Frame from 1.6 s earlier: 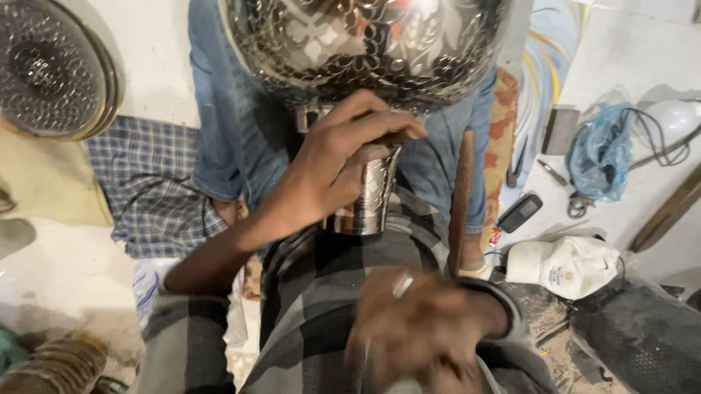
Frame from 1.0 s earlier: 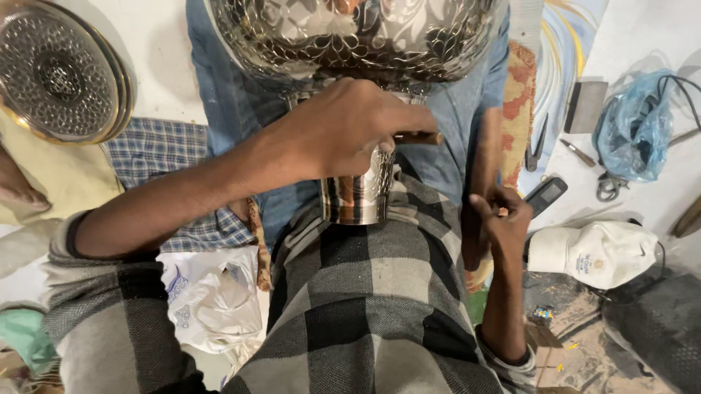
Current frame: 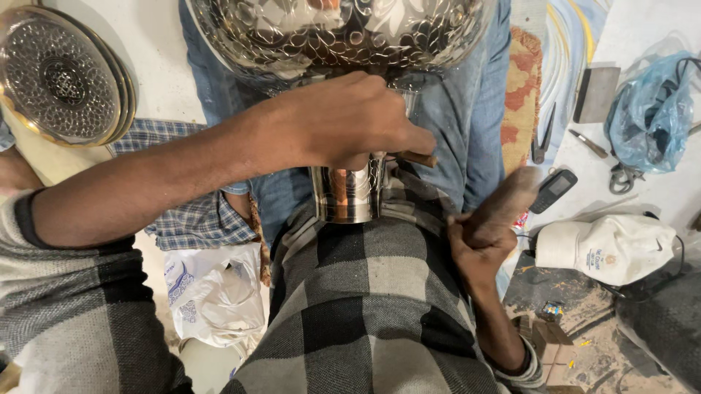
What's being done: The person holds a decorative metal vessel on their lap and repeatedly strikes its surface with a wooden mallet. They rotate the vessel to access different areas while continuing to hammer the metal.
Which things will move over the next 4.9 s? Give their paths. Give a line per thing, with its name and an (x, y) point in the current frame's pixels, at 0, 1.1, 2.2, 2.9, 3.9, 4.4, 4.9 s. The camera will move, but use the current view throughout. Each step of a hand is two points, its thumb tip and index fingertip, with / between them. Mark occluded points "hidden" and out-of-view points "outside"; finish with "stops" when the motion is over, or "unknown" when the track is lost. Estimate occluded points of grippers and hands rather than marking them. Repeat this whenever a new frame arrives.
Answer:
large engraved metal vase: (342, 44) (341, 37) (335, 34) (334, 26) (312, 4) (312, 8) (312, 11)
wooden stick mallet: (502, 206) (504, 201) (452, 85) (359, 111) (465, 152) stops
small metal chisel: (414, 159) (410, 157) (366, 119) hidden (322, 127) stops
black keypad mobile phone: (553, 190) (553, 190) (553, 190) (553, 190) (553, 190) (543, 182) (541, 167)
left hand: (378, 134)/(432, 143) (367, 139)/(402, 140) (335, 143)/(355, 97) (319, 157)/(322, 139) (337, 135)/(328, 107) (335, 136)/(329, 107) (333, 140)/(326, 110)
right hand: (455, 209)/(461, 214) (463, 198)/(475, 212) (497, 151)/(497, 129) (478, 115)/(473, 83) (555, 156)/(582, 147) (531, 150)/(543, 147) (527, 120)/(554, 115)

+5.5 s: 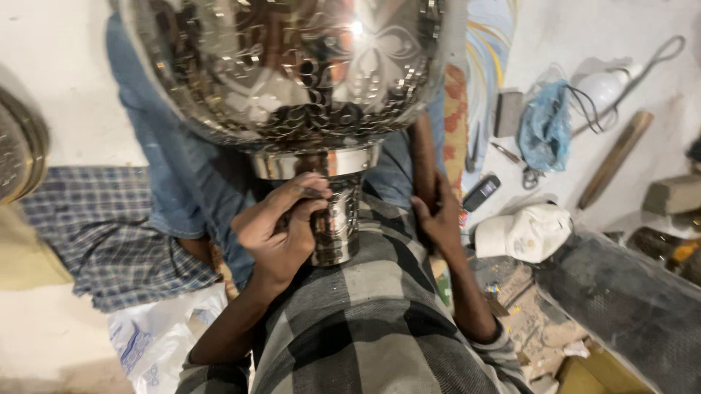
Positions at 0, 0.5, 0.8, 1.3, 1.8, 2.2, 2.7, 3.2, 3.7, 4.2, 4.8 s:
large engraved metal vase: (294, 88) (308, 84) (306, 83) (313, 81) (315, 81) (316, 83) (316, 87) (314, 82) (314, 80) (311, 80) (304, 69)
wooden stick mallet: (425, 175) (453, 161) (388, 148) (400, 167) (456, 202) (453, 239) (426, 211) (455, 227) (422, 196) (451, 122) (312, 122)
small metal chisel: (313, 192) (319, 186) (322, 188) (321, 195) (364, 196) (370, 210) (374, 194) (372, 200) (350, 194) (329, 185) (299, 194)
left hand: (308, 191)/(311, 174) (313, 192)/(318, 170) (304, 194)/(314, 170) (323, 216)/(337, 174) (322, 202)/(368, 181) (337, 190)/(381, 197) (337, 178)/(377, 170) (336, 178)/(377, 181) (310, 199)/(360, 174) (314, 211)/(319, 171) (290, 197)/(294, 191)
right hand: (399, 180)/(433, 143) (425, 203)/(435, 185) (431, 211)/(427, 148) (467, 197)/(434, 165) (452, 246)/(474, 211) (430, 255)/(441, 245) (414, 251)/(438, 212) (433, 240)/(451, 223) (440, 234)/(450, 200) (472, 192)/(444, 149) (421, 180)/(336, 123)

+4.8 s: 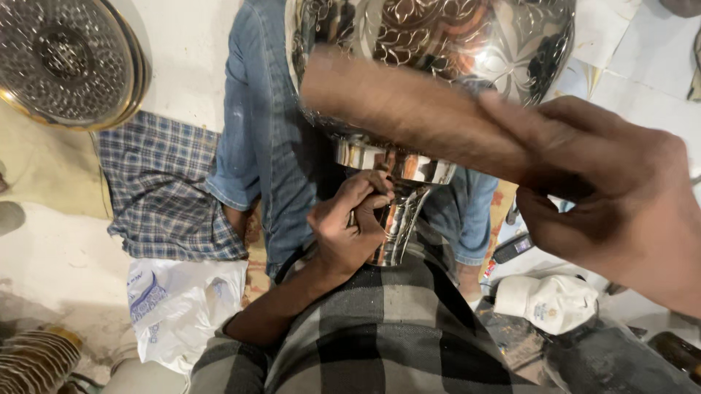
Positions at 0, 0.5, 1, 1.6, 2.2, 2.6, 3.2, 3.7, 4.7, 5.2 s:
wooden stick mallet: (433, 120) (471, 186) (542, 217) (533, 285) (485, 233) (530, 208) (502, 186) (432, 159) (441, 166) (544, 175)
small metal chisel: (381, 186) (397, 196) (422, 196) (426, 224) (409, 191) (418, 197) (403, 190) (379, 187) (386, 192) (399, 196)
left hand: (371, 188)/(378, 182) (386, 217)/(404, 180) (383, 202)/(427, 179) (413, 202)/(434, 211) (394, 187)/(416, 173) (386, 193)/(426, 181) (374, 203)/(403, 171) (361, 191)/(376, 170) (367, 197)/(380, 175) (370, 205)/(396, 178)
right hand: (529, 195)/(476, 120) (532, 239)/(508, 176) (523, 263)/(553, 219) (485, 293)/(508, 270) (457, 269)/(493, 238) (500, 254)/(521, 225) (536, 246)/(544, 190) (519, 201)/(469, 139) (516, 205)/(482, 145) (532, 246)/(513, 190)

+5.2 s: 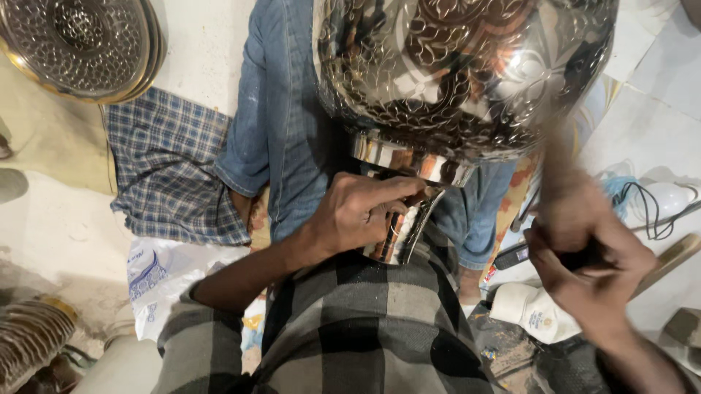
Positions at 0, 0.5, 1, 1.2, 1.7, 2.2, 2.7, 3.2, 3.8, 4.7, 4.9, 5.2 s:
wooden stick mallet: (564, 186) (484, 248) (484, 272) (523, 234) (536, 160) (466, 180) (459, 160) (431, 154) (430, 170) (497, 227) (494, 259) (506, 307)
small metal chisel: (416, 196) (424, 222) (426, 216) (398, 183) (407, 188) (400, 195) (386, 184) (375, 189) (387, 201) (412, 211) (425, 225) (425, 240)
left hand: (386, 203)/(416, 178) (410, 219)/(444, 213) (406, 195)/(437, 200) (394, 190)/(409, 172) (373, 195)/(405, 177) (381, 194)/(401, 178) (373, 187)/(388, 184) (376, 188)/(379, 178) (377, 200)/(389, 193) (398, 223)/(428, 203) (418, 232)/(439, 222) (403, 231)/(437, 236)
right hand: (544, 257)/(531, 199) (499, 285)/(514, 259) (482, 281)/(511, 278) (481, 264)/(510, 237) (529, 233)/(572, 173) (535, 234)/(506, 172) (548, 216)/(501, 152) (537, 180)/(482, 139) (517, 194)/(450, 137) (539, 282)/(539, 234) (510, 291)/(526, 261) (485, 297)/(490, 292)

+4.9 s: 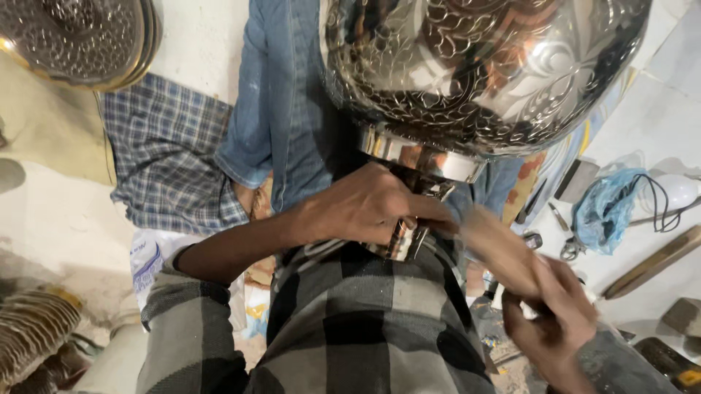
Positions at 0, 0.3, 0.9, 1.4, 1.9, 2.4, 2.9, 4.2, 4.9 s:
large engraved metal vase: (473, 82) (473, 83) (473, 76) (471, 67) (475, 67) (476, 64) (474, 66) (475, 74) (473, 90)
wooden stick mallet: (504, 257) (515, 306) (476, 172) (480, 139) (444, 156) (440, 124) (431, 138) (458, 147) (495, 225)
small metal chisel: (436, 225) (435, 240) (401, 179) (402, 188) (391, 186) (384, 187) (376, 194) (393, 200) (421, 218)
left hand: (428, 233)/(451, 223) (412, 230)/(447, 235) (388, 184)/(406, 169) (384, 188)/(408, 171) (376, 191)/(390, 171) (377, 195)/(387, 177) (382, 199)/(374, 182) (391, 203)/(399, 200) (410, 227)/(439, 207)
right hand: (519, 290)/(538, 261) (493, 295)/(499, 291) (502, 234)/(523, 180) (548, 216)/(519, 182) (543, 202)/(493, 136) (533, 197)/(480, 125) (525, 186)/(475, 118) (551, 229)/(512, 150) (540, 283)/(554, 222)

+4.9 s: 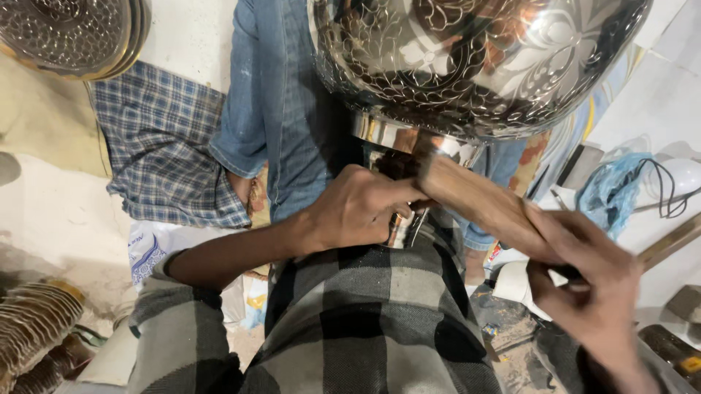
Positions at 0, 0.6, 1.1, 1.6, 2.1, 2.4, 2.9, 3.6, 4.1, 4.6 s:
large engraved metal vase: (469, 68) (469, 24) (475, 20) (464, 33) (460, 31) (463, 47) (466, 45) (466, 70) (458, 84) (464, 80)
wooden stick mallet: (493, 210) (498, 273) (513, 220) (418, 155) (418, 115) (414, 158) (409, 124) (486, 166) (498, 248) (505, 283)
small metal chisel: (416, 204) (435, 235) (385, 174) (363, 174) (370, 175) (376, 188) (377, 184) (422, 201) (442, 234) (440, 241)
left hand: (405, 213)/(434, 192) (411, 232)/(449, 236) (388, 192)/(394, 163) (373, 191)/(368, 162) (369, 186)/(376, 163) (366, 189)/(383, 178) (372, 193)/(378, 176) (410, 211)/(426, 191) (415, 206)/(454, 219) (408, 237)/(448, 226)
right hand: (539, 268)/(553, 205) (486, 292)/(494, 277) (475, 265)/(522, 223) (483, 230)/(466, 155) (512, 193)/(466, 133) (524, 170)/(467, 137) (524, 177)/(466, 147) (482, 228)/(510, 171) (474, 272)/(503, 255) (484, 277)/(505, 274)

